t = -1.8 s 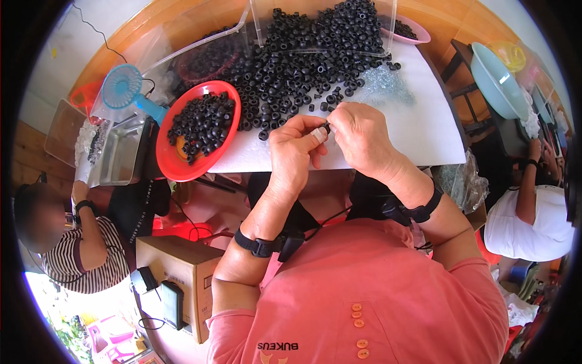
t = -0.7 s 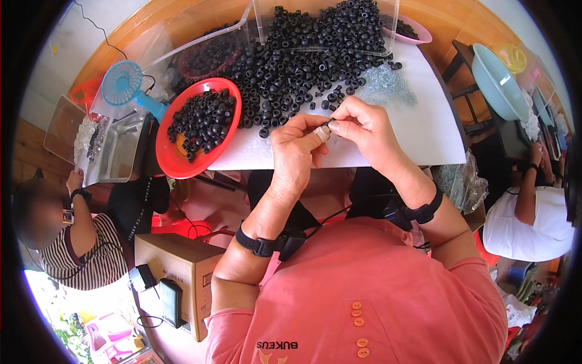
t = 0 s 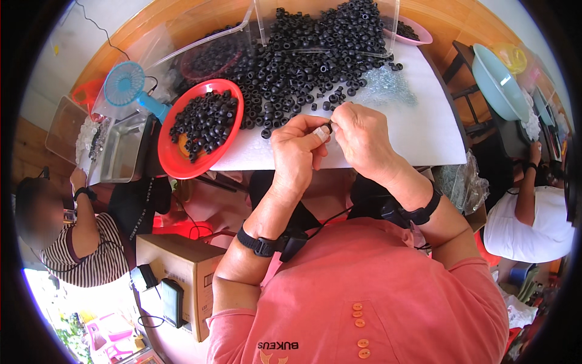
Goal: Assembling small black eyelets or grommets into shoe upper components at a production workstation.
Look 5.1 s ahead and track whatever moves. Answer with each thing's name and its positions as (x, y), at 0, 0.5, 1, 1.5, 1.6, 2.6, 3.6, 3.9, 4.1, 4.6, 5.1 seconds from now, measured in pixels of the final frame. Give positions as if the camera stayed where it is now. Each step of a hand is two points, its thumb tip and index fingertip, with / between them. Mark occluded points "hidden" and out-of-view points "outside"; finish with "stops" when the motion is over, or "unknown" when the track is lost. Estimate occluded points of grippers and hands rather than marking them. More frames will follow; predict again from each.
left hand: (325, 127)/(327, 124) (324, 129)/(326, 125) (323, 131)/(329, 125) (322, 133)/(326, 144) (322, 137)/(327, 149) (275, 109)/(276, 93) (347, 115)/(357, 108) (350, 115)/(360, 110) (355, 115)/(360, 109) (368, 116)/(369, 112) (351, 131)/(350, 127)
right hand: (334, 128)/(341, 126) (334, 131)/(341, 129) (328, 135)/(337, 132) (317, 146)/(326, 134) (317, 149)/(328, 136) (409, 120)/(413, 121) (395, 124)/(400, 125) (395, 124)/(401, 125) (395, 124)/(403, 125) (392, 114)/(396, 112) (380, 128)/(379, 124)

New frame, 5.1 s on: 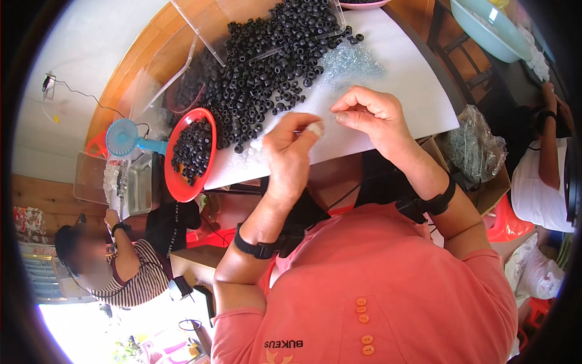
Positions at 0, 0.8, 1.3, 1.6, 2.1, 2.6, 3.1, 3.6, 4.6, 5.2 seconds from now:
round black plastic eyelet: hidden (295, 121) (297, 123) (300, 120) (318, 119) (306, 141) (280, 130) (281, 125) (289, 128) (287, 128)
left hand: (311, 125)/(310, 122) (285, 126)/(290, 116) (289, 138)/(286, 123) (299, 128)/(291, 122) (311, 126)/(311, 119) (301, 138)/(301, 133) (275, 133)/(277, 126) (275, 129)/(280, 117) (285, 132)/(290, 120) (284, 131)/(287, 121)
right hand: (339, 114)/(337, 110) (344, 114)/(345, 110) (343, 114)/(346, 111) (344, 114)/(345, 111) (332, 117)/(335, 114) (309, 148)/(304, 138) (301, 101)/(297, 99) (301, 100)/(297, 101) (329, 112)/(325, 110) (296, 118)/(297, 115)

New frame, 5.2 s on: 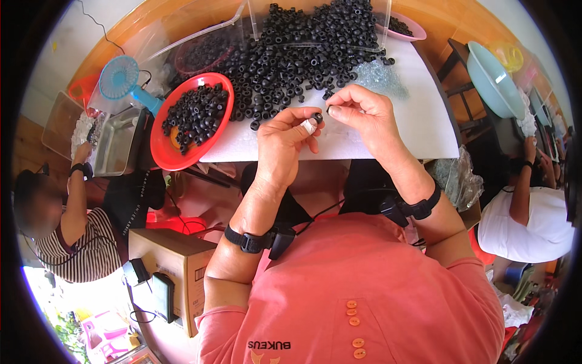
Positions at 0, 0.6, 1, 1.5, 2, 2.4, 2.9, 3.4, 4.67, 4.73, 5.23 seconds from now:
round black plastic eyelet: (316, 117) (316, 118) (315, 120) (315, 124) (317, 125) (317, 127) (313, 126) (323, 131) hidden hidden hidden
small black plastic insert: (328, 110) (318, 112) (316, 113) (317, 115) (320, 118) hidden hidden hidden hidden hidden hidden
left hand: (313, 120)/(318, 112) (312, 119)/(314, 115) (312, 120)/(315, 117) (312, 125)/(312, 120) (314, 126)/(314, 119) (313, 127)/(314, 121) (309, 123)/(312, 119) (318, 128)/(322, 131) (232, 98)/(230, 87) (285, 102)/(288, 92) (360, 109)/(360, 108)
right hand: (331, 111)/(332, 108) (322, 113)/(319, 110) (322, 113)/(318, 110) (322, 117)/(320, 115) (328, 120)/(329, 116) (322, 128)/(329, 125) (316, 133)/(323, 126) (322, 137)/(335, 128) (383, 110)/(389, 106) stops

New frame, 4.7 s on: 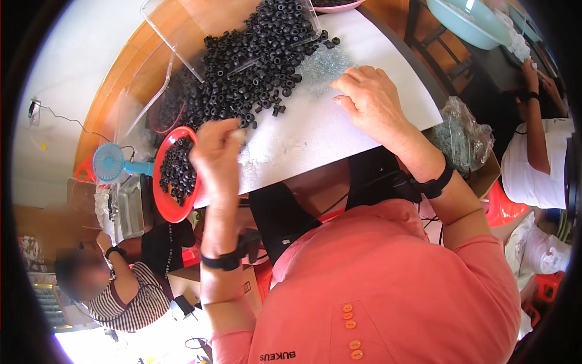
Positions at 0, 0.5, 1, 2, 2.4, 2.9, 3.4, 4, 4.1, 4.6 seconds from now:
left hand: (240, 135)/(237, 125) (312, 111)/(312, 110) (302, 113)/(306, 115) (274, 123)/(274, 107) (281, 112)/(277, 84) (281, 143)/(281, 121) (258, 140)/(256, 124) (259, 108)/(262, 101) (259, 108)/(260, 102) (270, 145)/(268, 134)
right hand: (339, 99)/(343, 92) (333, 99)/(335, 93) (331, 111)/(327, 105) (311, 131)/(318, 126) (315, 131)/(322, 127) (317, 132)/(324, 127) (315, 112)/(319, 108) (315, 118)/(322, 114) stops

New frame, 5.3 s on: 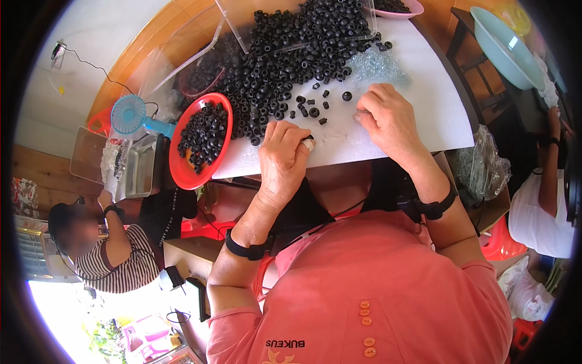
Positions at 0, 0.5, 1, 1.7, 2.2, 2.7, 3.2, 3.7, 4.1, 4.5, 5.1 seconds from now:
round black plastic eyelet: (309, 137) (308, 136) (308, 136) (308, 135) (308, 135) (307, 136) (301, 134) (299, 131) (298, 131) (316, 132) (313, 123)
left hand: (307, 142)/(307, 135) (305, 142)/(307, 130) (312, 142)/(308, 131) (313, 142)/(309, 131) (314, 143)/(308, 131) (313, 145)/(307, 132) (306, 143)/(301, 131) (300, 137)/(300, 123) (299, 137)/(299, 124) (313, 138)/(314, 127) (311, 130)/(312, 117)
right hand: (361, 113)/(366, 110) (361, 113)/(367, 110) (361, 115)/(366, 109) (362, 115)/(367, 110) (362, 115)/(367, 110) (361, 115)/(367, 111) (364, 116)/(369, 114) (362, 116)/(369, 112) (364, 112)/(371, 111) (353, 120)/(359, 115) (330, 116)/(336, 112)

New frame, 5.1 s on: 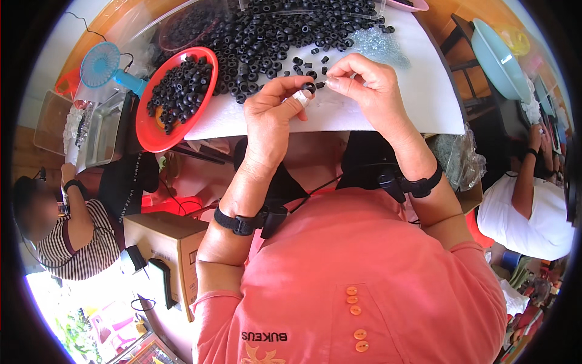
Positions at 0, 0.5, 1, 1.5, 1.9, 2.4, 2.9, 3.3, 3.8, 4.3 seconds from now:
round black plastic eyelet: (308, 87) (306, 85) (304, 86) (303, 88) (286, 93) (293, 95) (295, 96) (295, 97) (306, 93) (303, 94)
left hand: (306, 94)/(307, 81) (301, 91)/(305, 79) (304, 92)/(304, 82) (300, 90)/(301, 81) (281, 94)/(287, 86) (288, 97)/(293, 87) (293, 99)/(295, 88) (292, 100)/(295, 88) (302, 96)/(305, 87) (299, 94)/(301, 88)
right hand: (330, 82)/(336, 79) (317, 84)/(324, 80) (312, 84)/(320, 81) (312, 98)/(310, 88) (339, 65)/(341, 61) (329, 86)/(325, 83) (326, 93)/(325, 90) (333, 84)/(330, 80) (319, 81)/(321, 79) (308, 87)/(308, 84)

